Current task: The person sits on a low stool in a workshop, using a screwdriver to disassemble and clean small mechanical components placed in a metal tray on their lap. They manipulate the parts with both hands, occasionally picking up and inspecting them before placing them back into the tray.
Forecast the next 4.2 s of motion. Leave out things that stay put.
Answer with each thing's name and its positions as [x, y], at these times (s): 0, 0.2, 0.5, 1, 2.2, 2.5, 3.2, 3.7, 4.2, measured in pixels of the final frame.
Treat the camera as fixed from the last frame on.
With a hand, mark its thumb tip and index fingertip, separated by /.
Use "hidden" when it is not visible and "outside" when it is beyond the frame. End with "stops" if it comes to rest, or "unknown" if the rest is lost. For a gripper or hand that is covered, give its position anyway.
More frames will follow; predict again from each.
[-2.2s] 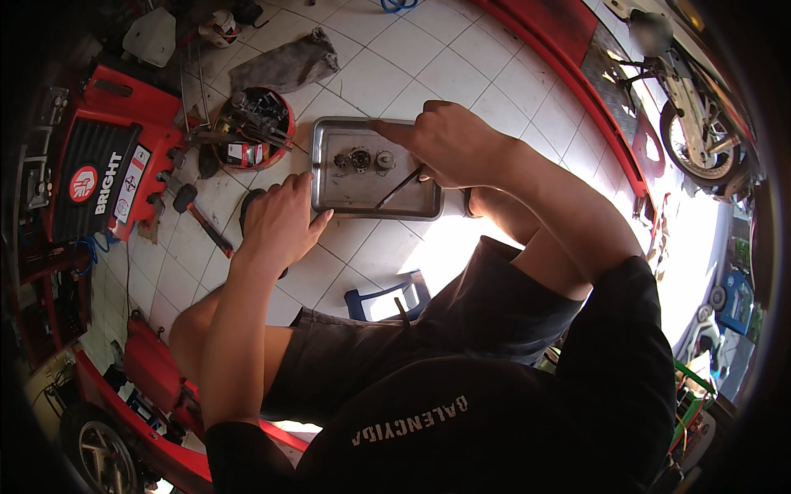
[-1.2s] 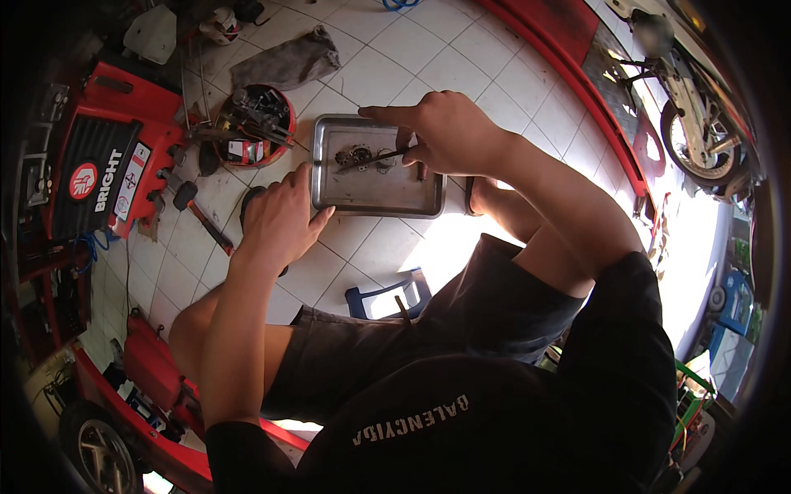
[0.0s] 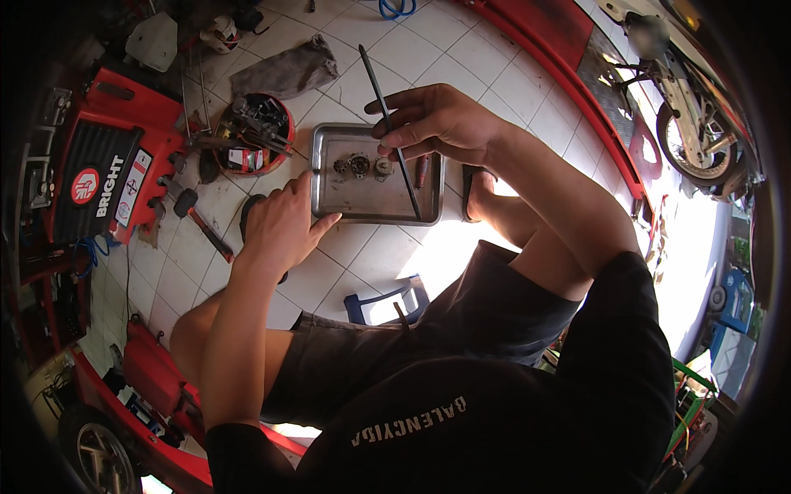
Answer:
long dark screwdriver shaft: [389, 131] [391, 108] [393, 105] [398, 107] [412, 74] [412, 81] [436, 154] [399, 317] [413, 406]
left hand: [334, 217]/[301, 175] [332, 219]/[301, 176] [332, 219]/[300, 176] [330, 221]/[301, 182] [333, 221]/[306, 188] [332, 224]/[304, 192] [333, 223]/[310, 191] [320, 213]/[307, 186] [332, 214]/[315, 189]
right hand: [391, 140]/[374, 107] [388, 122]/[377, 81] [389, 119]/[383, 69] [394, 111]/[386, 81] [410, 84]/[406, 70] [408, 87]/[404, 74] [449, 159]/[432, 152] [399, 313]/[410, 310] [393, 258]/[405, 258]

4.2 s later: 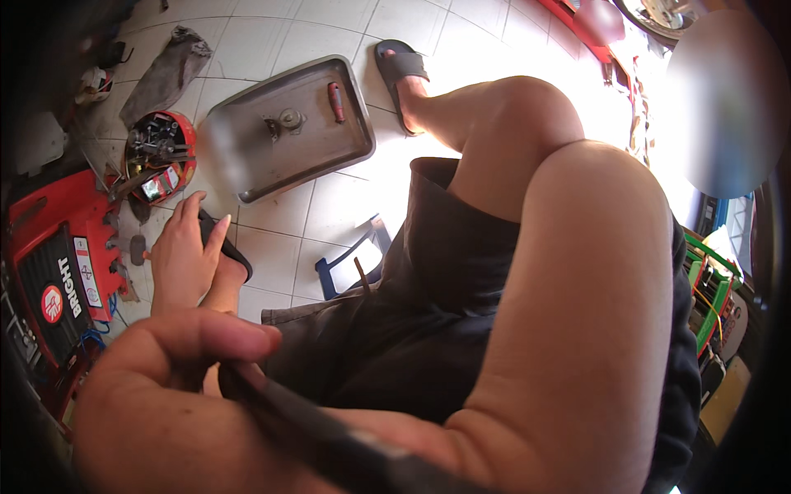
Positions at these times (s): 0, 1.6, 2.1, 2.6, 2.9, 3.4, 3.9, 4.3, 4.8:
long dark screwdriver shaft: [340, 445] [442, 357] [340, 250] [319, 111] [295, 109] [311, 101] [314, 120] [301, 186] [296, 197]
left hand: [224, 218]/[199, 199] [227, 226]/[200, 200] [234, 216]/[207, 201] [235, 213]/[205, 197] [231, 217]/[202, 201] [237, 210]/[208, 192] [241, 209]/[211, 193] stops
right hand: [265, 267]/[274, 265] [243, 237]/[241, 231] [308, 291]/[302, 285] [340, 103]/[308, 111] [316, 107]/[282, 121] [330, 90]/[306, 103] [337, 109]/[310, 119] [322, 166]/[295, 178] [307, 183]/[291, 185]

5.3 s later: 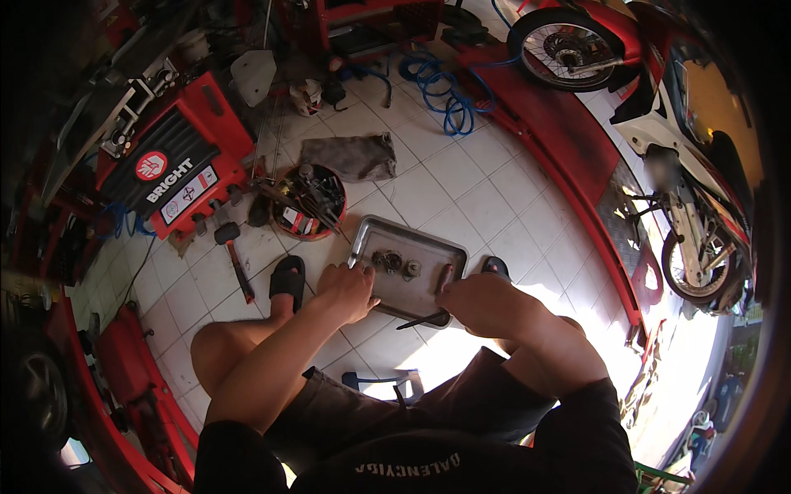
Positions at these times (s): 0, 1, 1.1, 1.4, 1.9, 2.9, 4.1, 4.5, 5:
long dark screwdriver shaft: [445, 312] [448, 308] [448, 308] [448, 307] [482, 247] [516, 258] [408, 320] stops
left hand: [374, 302]/[361, 276] [372, 301]/[356, 275] [372, 301]/[356, 275] [370, 300]/[356, 273] [374, 291]/[362, 265] [383, 291]/[364, 262] [370, 290]/[353, 254] stops
right hand: [462, 312]/[451, 307] [470, 310]/[460, 302] [469, 310]/[460, 302] [466, 308]/[458, 298] [488, 259]/[483, 253] [511, 261]/[507, 249] [406, 311]/[405, 309] stops

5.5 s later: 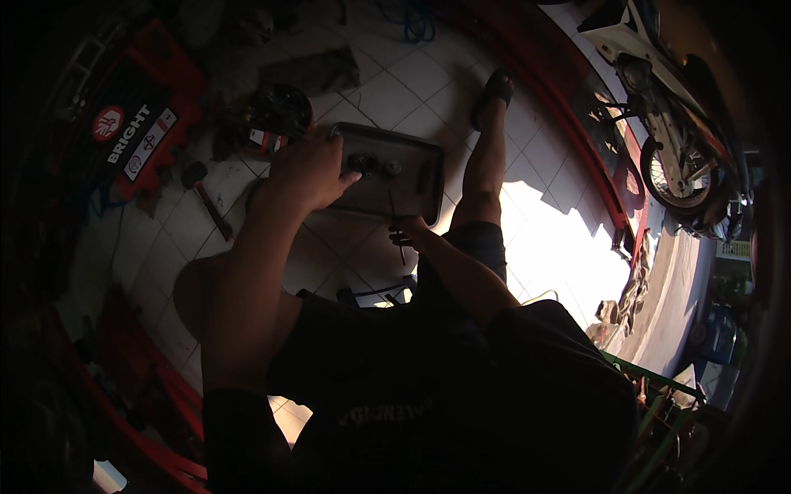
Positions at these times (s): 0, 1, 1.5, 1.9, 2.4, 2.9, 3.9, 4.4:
long dark screwdriver shaft: [397, 227] [393, 227] [394, 228] [389, 229] [376, 223] [352, 212] [354, 201] [356, 201]
left hand: [349, 176]/[329, 141] [350, 177]/[327, 146] [348, 174]/[327, 137] [348, 166]/[322, 139] [345, 161]/[318, 140] [326, 165]/[300, 147] [332, 161]/[308, 142] [334, 162]/[308, 143]
right hand: [390, 221]/[389, 221] [391, 221]/[389, 221] [387, 221]/[385, 221] [383, 223]/[382, 223] [371, 220]/[369, 216] [347, 209]/[348, 200] [347, 197]/[348, 182] [349, 196]/[350, 181]

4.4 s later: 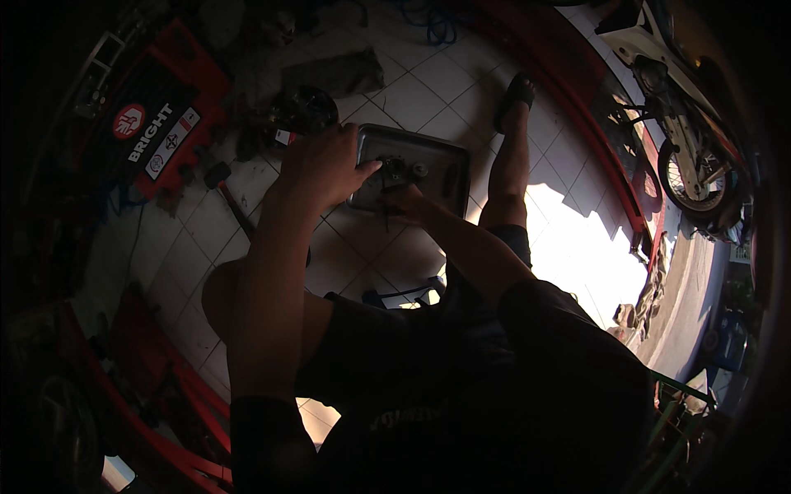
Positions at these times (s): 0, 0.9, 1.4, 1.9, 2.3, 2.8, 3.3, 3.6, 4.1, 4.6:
long dark screwdriver shaft: [384, 203] [403, 230] [390, 241] [387, 240] [398, 238] [451, 189] [469, 153] [525, 117] hidden hidden
left hand: [371, 163]/[344, 144] [377, 159]/[350, 142] [373, 164]/[347, 144] [372, 164]/[344, 143] [390, 156]/[358, 133] [399, 151]/[375, 134] [397, 135]/[371, 111] [187, 149]/[242, 109] unknown
right hand: [378, 197]/[379, 182] [390, 229]/[388, 227] [386, 238]/[384, 235] [389, 231]/[382, 231] [398, 227]/[390, 225] [441, 191]/[431, 188] [481, 152]/[469, 140] [527, 123]/[508, 91] unknown

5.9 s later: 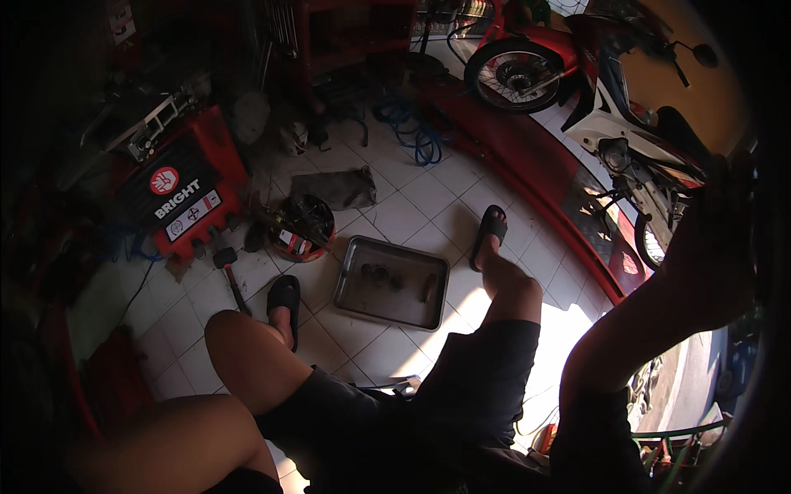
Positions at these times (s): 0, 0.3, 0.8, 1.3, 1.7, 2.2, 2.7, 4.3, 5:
long dark screwdriver shaft: hidden [478, 154] [425, 182] [436, 175] [439, 167] [447, 169] [448, 158] [388, 274] [399, 215]
round metal sleeve housing: [395, 282] [395, 282] [395, 282] hidden hidden hidden [382, 235] [264, 194] [307, 190]
small dark mechanical part: [367, 270] [367, 270] [367, 270] [367, 270] hidden hidden hidden [377, 275] [386, 201]
left hand: [83, 267]/[69, 232] [347, 189]/[337, 163] [349, 277]/[342, 253] [347, 318]/[344, 299] [372, 293]/[380, 275] [405, 292]/[408, 275] [373, 230]/[384, 228] [272, 166]/[266, 169] [323, 169]/[308, 170]

